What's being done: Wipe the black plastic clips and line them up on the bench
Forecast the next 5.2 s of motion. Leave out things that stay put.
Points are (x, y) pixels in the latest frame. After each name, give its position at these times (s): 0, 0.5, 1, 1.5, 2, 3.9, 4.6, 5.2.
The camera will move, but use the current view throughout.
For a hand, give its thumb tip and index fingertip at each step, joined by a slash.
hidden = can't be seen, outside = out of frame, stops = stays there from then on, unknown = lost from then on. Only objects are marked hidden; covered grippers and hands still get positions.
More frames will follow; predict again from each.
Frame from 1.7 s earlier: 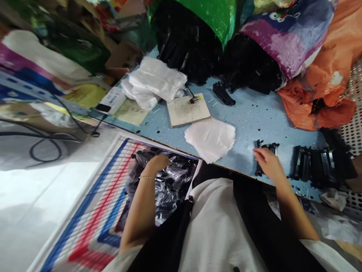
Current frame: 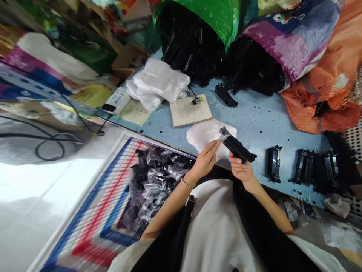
black plastic clips: (237, 147) (206, 153) hidden hidden hidden hidden hidden hidden
black plastic clips: (274, 163) (274, 163) (275, 156) (264, 153) (249, 151) hidden hidden hidden
black plastic clips: (226, 95) (226, 95) (226, 95) (226, 95) (226, 95) (226, 95) (239, 117) (258, 135)
clear plastic bag: (223, 139) (210, 145) hidden hidden hidden hidden hidden hidden
left hand: (216, 155)/(222, 142) (217, 177)/(224, 165) unknown
right hand: (234, 155)/(229, 155) (225, 167)/(222, 159) (262, 157)/(261, 153) (266, 162)/(257, 158) (253, 158)/(252, 158) (243, 153)/(241, 153) (263, 137)/(259, 133) (276, 126)/(269, 139)

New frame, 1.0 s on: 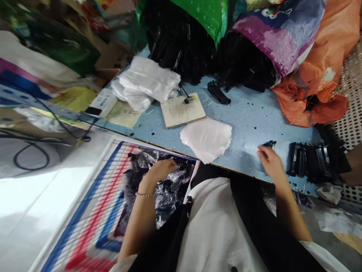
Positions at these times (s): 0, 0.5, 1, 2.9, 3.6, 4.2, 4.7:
black plastic clips: (269, 151) (259, 148) (243, 147) hidden hidden hidden hidden
black plastic clips: (218, 93) (218, 93) (218, 93) (218, 93) (232, 115) (251, 132) (243, 132)
right hand: (257, 153)/(256, 148) (261, 158)/(253, 154) (248, 154)/(248, 154) (238, 150)/(236, 150) (257, 133)/(253, 129) (269, 121)/(263, 134) (253, 120)/(249, 133)

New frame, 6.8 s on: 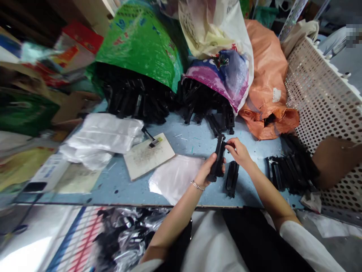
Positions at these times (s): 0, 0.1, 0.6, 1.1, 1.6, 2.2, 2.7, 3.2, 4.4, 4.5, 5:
black plastic clips: (218, 158) (221, 161) (224, 173) (219, 173) (218, 174) (212, 168) (237, 184) stops
black plastic clips: hidden hidden hidden hidden hidden hidden (235, 130) (222, 162) (227, 184) stops
black plastic clips: hidden hidden hidden hidden hidden hidden (224, 123) (224, 123) (214, 138) (212, 152) (208, 158)
left hand: (216, 154)/(224, 158) (224, 158)/(226, 160) (226, 169)/(221, 152) (223, 169)/(221, 153) (222, 168)/(221, 155) (214, 162)/(211, 156) (218, 165)/(216, 157) (222, 157)/(227, 159) (213, 153)/(206, 142) (215, 148)/(209, 140) (212, 152)/(208, 145)
right hand: (226, 147)/(226, 147) (228, 149)/(229, 150) (233, 159)/(232, 156) (226, 162)/(232, 160) (224, 160)/(231, 162) (220, 170)/(223, 173) (238, 129)/(238, 136) (234, 149)/(234, 150) (221, 151)/(221, 148) (221, 161)/(220, 160) (214, 170)/(218, 171)

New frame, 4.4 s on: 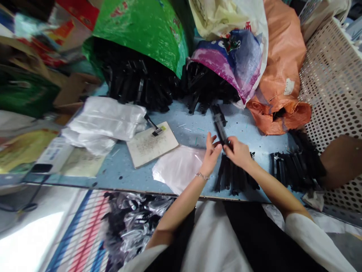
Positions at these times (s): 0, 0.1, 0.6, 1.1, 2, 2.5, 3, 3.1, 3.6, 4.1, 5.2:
black plastic clips: (252, 178) (252, 178) (252, 178) (252, 178) (252, 178) (250, 169) (253, 159) stops
black plastic clips: (221, 131) (218, 145) (213, 150) (219, 174) (220, 177) stops
black plastic clips: (219, 113) (219, 113) (219, 113) (218, 117) (217, 158) (208, 168) (213, 174) (215, 176) (204, 184) (193, 190) hidden
clear plastic bag: hidden hidden hidden hidden hidden hidden hidden hidden (189, 173) (180, 170) hidden
left hand: (219, 146)/(211, 134) (220, 141)/(214, 132) (218, 145)/(214, 137) (216, 168)/(214, 160) (219, 154)/(215, 146) (214, 167)/(208, 156) (206, 171)/(207, 161) (206, 176)/(203, 166) (192, 173)/(190, 176) (177, 180)/(180, 165) (110, 218)/(111, 220)
right hand: (226, 145)/(226, 141) (227, 155)/(225, 154) (219, 163)/(222, 165) (222, 120)/(225, 117) (223, 145)/(222, 151) (238, 168)/(240, 163) (218, 192)/(218, 177) (220, 189)/(219, 179) (217, 185)/(210, 190) (209, 184)/(197, 196) (215, 186)/(214, 181)

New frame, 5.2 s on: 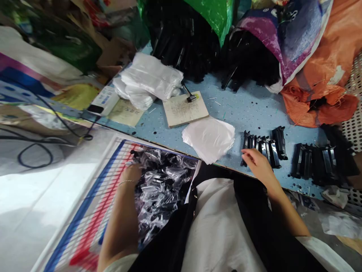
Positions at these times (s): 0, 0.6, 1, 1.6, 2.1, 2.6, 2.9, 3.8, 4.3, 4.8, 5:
black plastic clips: (261, 147) (261, 147) (261, 147) (261, 147) (260, 151) (259, 153) (250, 146) (231, 153) (214, 147) hidden hidden
black plastic clips: (248, 144) (252, 144) (231, 153) (206, 157) hidden hidden hidden hidden hidden hidden hidden
clear plastic bag: hidden (219, 142) (216, 141) (203, 153) hidden hidden hidden hidden hidden hidden hidden
left hand: (142, 165)/(143, 167) (220, 143)/(218, 144) (212, 141)/(220, 135) (218, 177)/(225, 167) (150, 170)/(150, 168) (224, 148)/(224, 149) (221, 145)/(216, 146) (212, 153)/(222, 142) (218, 171)/(224, 159) (190, 175)/(190, 175) (215, 157)/(213, 141)
right hand: (242, 156)/(240, 153) (249, 154)/(248, 148) (237, 156)/(226, 160) (219, 171)/(211, 171) (261, 154)/(266, 148) (260, 157)/(263, 153) (249, 155)/(243, 150) (226, 152)/(221, 159) (220, 160)/(217, 162) (226, 148)/(225, 147) (227, 150)/(228, 145)

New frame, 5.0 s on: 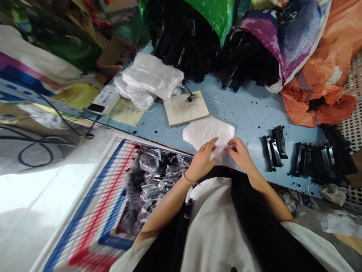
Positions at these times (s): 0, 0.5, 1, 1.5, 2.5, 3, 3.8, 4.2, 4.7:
black plastic clips: (279, 142) (279, 142) (279, 142) (279, 142) (279, 142) (279, 142) (279, 142) (279, 142) (280, 133)
black plastic clips: (271, 153) (271, 153) (272, 155) (284, 157) (297, 167) (270, 165) (258, 149) (247, 154) hidden
clear plastic bag: (222, 150) (242, 153) (247, 158) (251, 145) (265, 144) (259, 150) (257, 143) (245, 148) hidden
left hand: (216, 155)/(213, 140) (246, 153)/(240, 158) (241, 154)/(250, 152) (251, 142)/(254, 137) (256, 144)/(268, 140) (251, 158)/(268, 148) (242, 160)/(262, 153) (251, 173)/(258, 156) (179, 174)/(179, 173)
right hand: (227, 149)/(229, 145) (248, 144)/(247, 141) (276, 162)/(275, 163) (283, 164)/(272, 166) (296, 172)/(285, 171) (270, 169)/(265, 172) (255, 158)/(257, 155) (254, 162)/(254, 167) (275, 142)/(274, 137)

